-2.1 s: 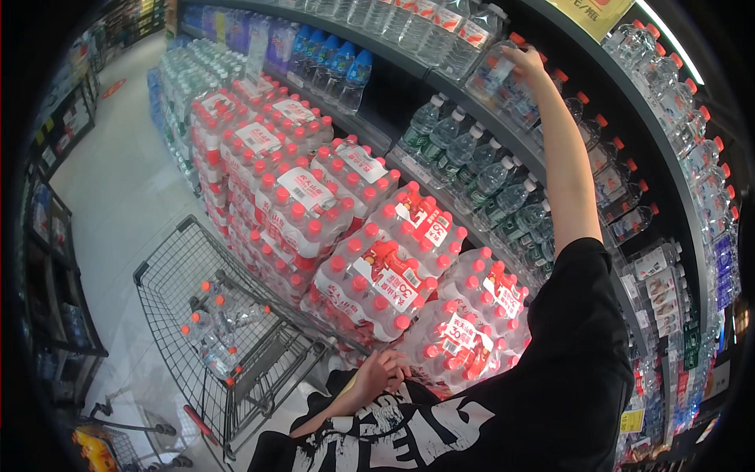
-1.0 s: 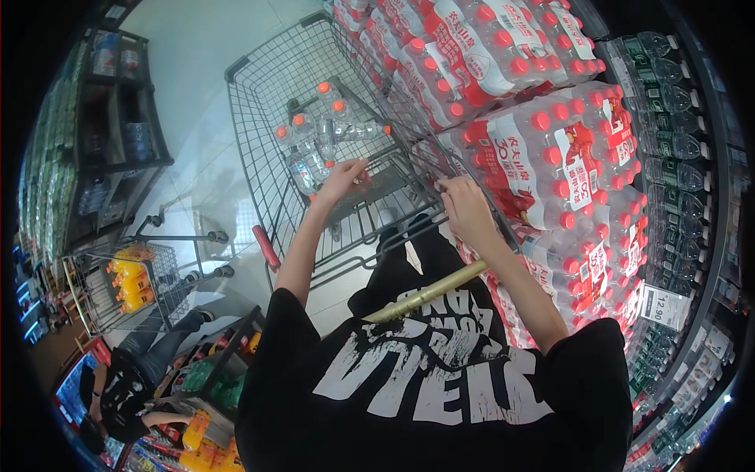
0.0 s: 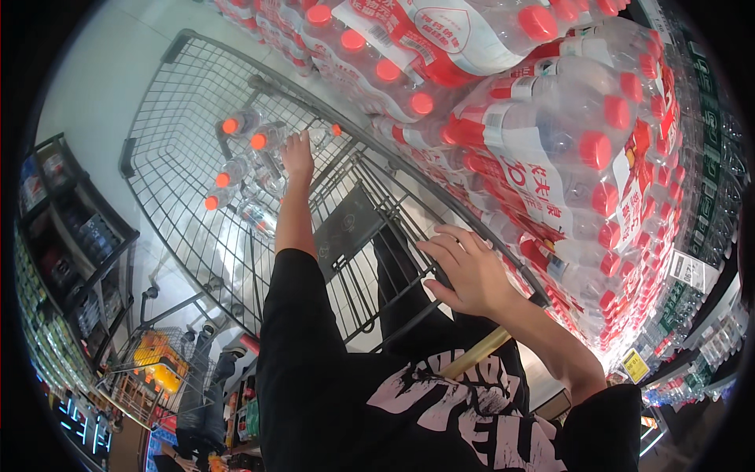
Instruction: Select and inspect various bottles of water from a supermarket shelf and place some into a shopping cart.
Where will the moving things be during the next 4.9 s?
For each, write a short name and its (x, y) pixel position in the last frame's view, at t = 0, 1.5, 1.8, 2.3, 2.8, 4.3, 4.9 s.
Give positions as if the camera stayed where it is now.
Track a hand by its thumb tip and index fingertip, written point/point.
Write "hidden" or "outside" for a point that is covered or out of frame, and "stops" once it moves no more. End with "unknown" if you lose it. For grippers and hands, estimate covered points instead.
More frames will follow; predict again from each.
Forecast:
clear water bottle with orange cap: (315, 135) (524, 397) (519, 391) (520, 381) (506, 379) (522, 430) (529, 441)
left hand: (304, 148)/(303, 135) (468, 322)/(483, 300) (471, 317)/(486, 292) (491, 322)/(493, 298) (465, 316)/(487, 297) (468, 339)/(512, 320) (502, 385)/(521, 319)
right hand: (430, 282)/(426, 244) (540, 278)/(483, 254) (542, 284)/(508, 244) (556, 265)/(508, 260) (538, 262)/(495, 258) (581, 361)/(558, 312) (561, 366)/(560, 328)

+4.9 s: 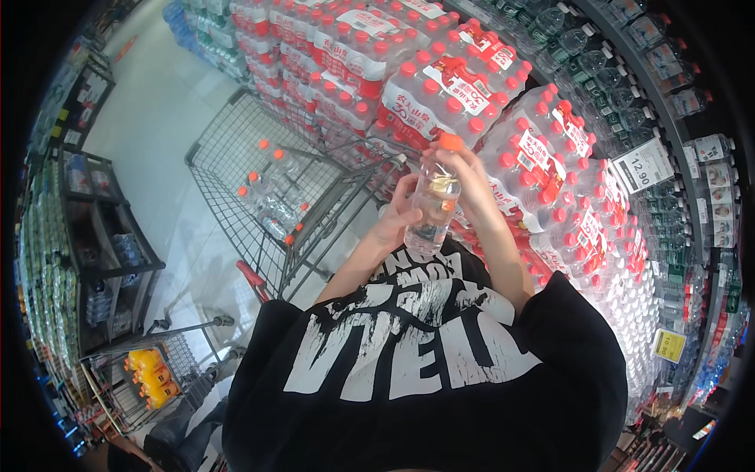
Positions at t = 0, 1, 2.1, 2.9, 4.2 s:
clear water bottle with orange cap: (434, 197) (481, 205) (432, 195) outside outside
left hand: (419, 211)/(426, 176) (412, 206)/(445, 197) (403, 188)/(441, 209) (404, 174)/(442, 188) (406, 182)/(443, 193)
right hand: (438, 153)/(432, 144) (527, 155)/(513, 158) (443, 174)/(450, 146) outside unknown

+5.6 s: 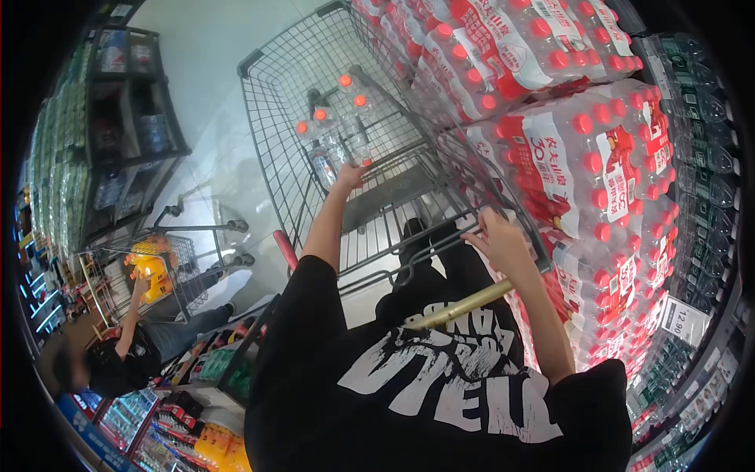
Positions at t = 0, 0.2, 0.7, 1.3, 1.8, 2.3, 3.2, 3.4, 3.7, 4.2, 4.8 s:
clear water bottle with orange cap: (357, 139) (357, 139) (361, 143) (369, 153) (511, 259) (573, 278) (562, 273) (559, 274) (562, 281) (537, 275) (555, 282)
left hand: (368, 166)/(365, 170) (374, 167)/(364, 176) (374, 163)/(364, 174) (360, 154)/(360, 166) (424, 219)/(435, 229) (507, 234)/(510, 252) (523, 276)/(517, 224) (521, 277)/(515, 222) (522, 282)/(518, 225) (476, 242)/(515, 239) (514, 278)/(511, 225)
right hand: (466, 234)/(485, 222) (471, 247)/(490, 236) (469, 260)/(488, 244) (468, 248)/(487, 236) (510, 232)/(536, 208) (539, 267)/(545, 221) (559, 243)/(533, 213) (556, 247)/(537, 212) (555, 256)/(547, 215) (572, 258)/(537, 229) (552, 253)/(538, 216)

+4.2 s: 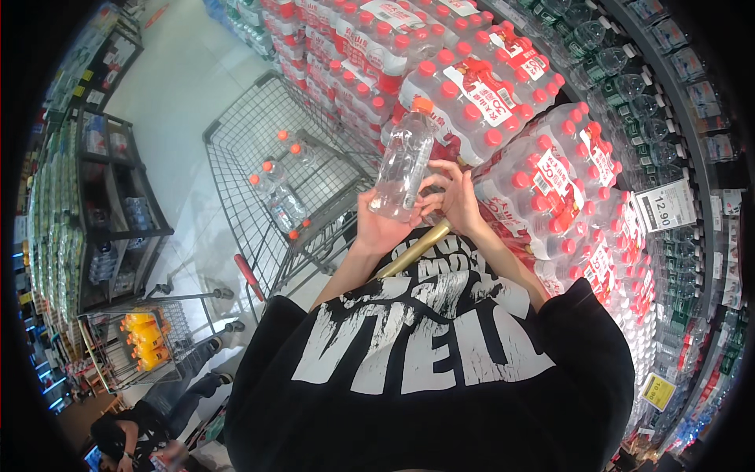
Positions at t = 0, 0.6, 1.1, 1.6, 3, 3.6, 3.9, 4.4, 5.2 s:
clear water bottle with orange cap: (403, 163) (426, 166) (446, 177) (597, 82) hidden hidden hidden hidden hidden
left hand: (373, 188)/(411, 178) (424, 209)/(405, 170) (429, 215)/(420, 179) (443, 224)/(432, 185) (439, 212)/(436, 179) (436, 207)/(433, 197) (368, 180)/(361, 189) (305, 215)/(291, 206) (316, 225)/(307, 236)
right hand: (470, 170)/(431, 165) (447, 172)/(428, 156) (446, 190)/(432, 164) (588, 98)/(609, 66) unknown

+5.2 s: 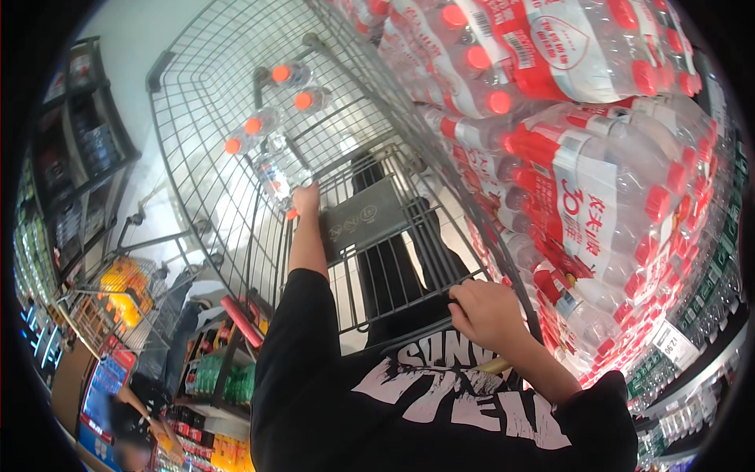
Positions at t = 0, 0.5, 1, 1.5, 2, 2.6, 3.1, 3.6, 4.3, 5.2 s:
clear water bottle with orange cap: (293, 166) (283, 158) (362, 243) (457, 381) (537, 317) (562, 287) (568, 313) (560, 323) (558, 311) (537, 372)
left hand: (319, 182)/(304, 191) (300, 159)/(296, 174) (325, 276)/(332, 277) (385, 429)/(396, 414) (415, 384)/(429, 365) (518, 337)/(512, 297) (527, 346)/(535, 348) (521, 366)/(520, 340) (527, 347)/(521, 306) (495, 372)/(534, 386)
right hand: (453, 305)/(458, 297) (453, 293)/(462, 289) (462, 302)/(488, 285) (466, 341)/(493, 342) (542, 338)/(498, 303) (541, 314)/(546, 244) (604, 295)/(548, 263) (597, 303)/(549, 263) (580, 319)/(541, 258) (603, 366)/(556, 304)

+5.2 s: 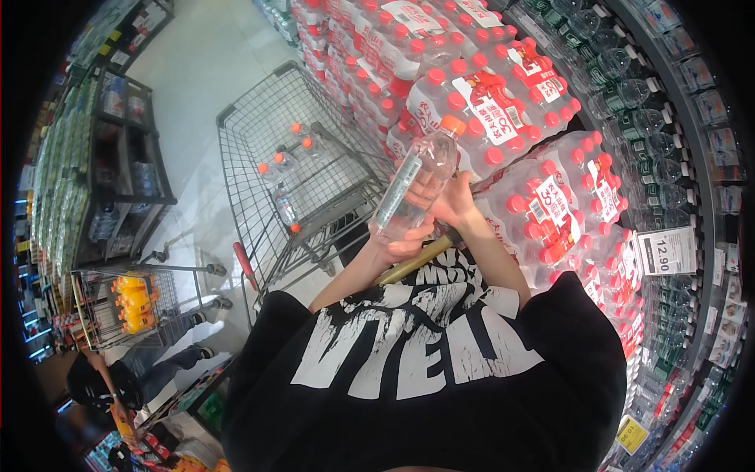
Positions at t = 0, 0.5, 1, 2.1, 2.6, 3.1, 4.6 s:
clear water bottle with orange cap: (415, 183) (456, 181) (441, 195) (448, 196) (520, 175) hidden hidden
left hand: (389, 198)/(433, 216) (419, 189)/(452, 206) (410, 189)/(453, 219) (426, 212)/(450, 212) (436, 210)/(440, 185) (447, 220)/(457, 219) (354, 163)/(368, 193)
right hand: (476, 171)/(415, 149) (472, 171)/(461, 144) (482, 175)/(458, 147) (451, 211)/(449, 151) (520, 205)/(537, 145) unknown

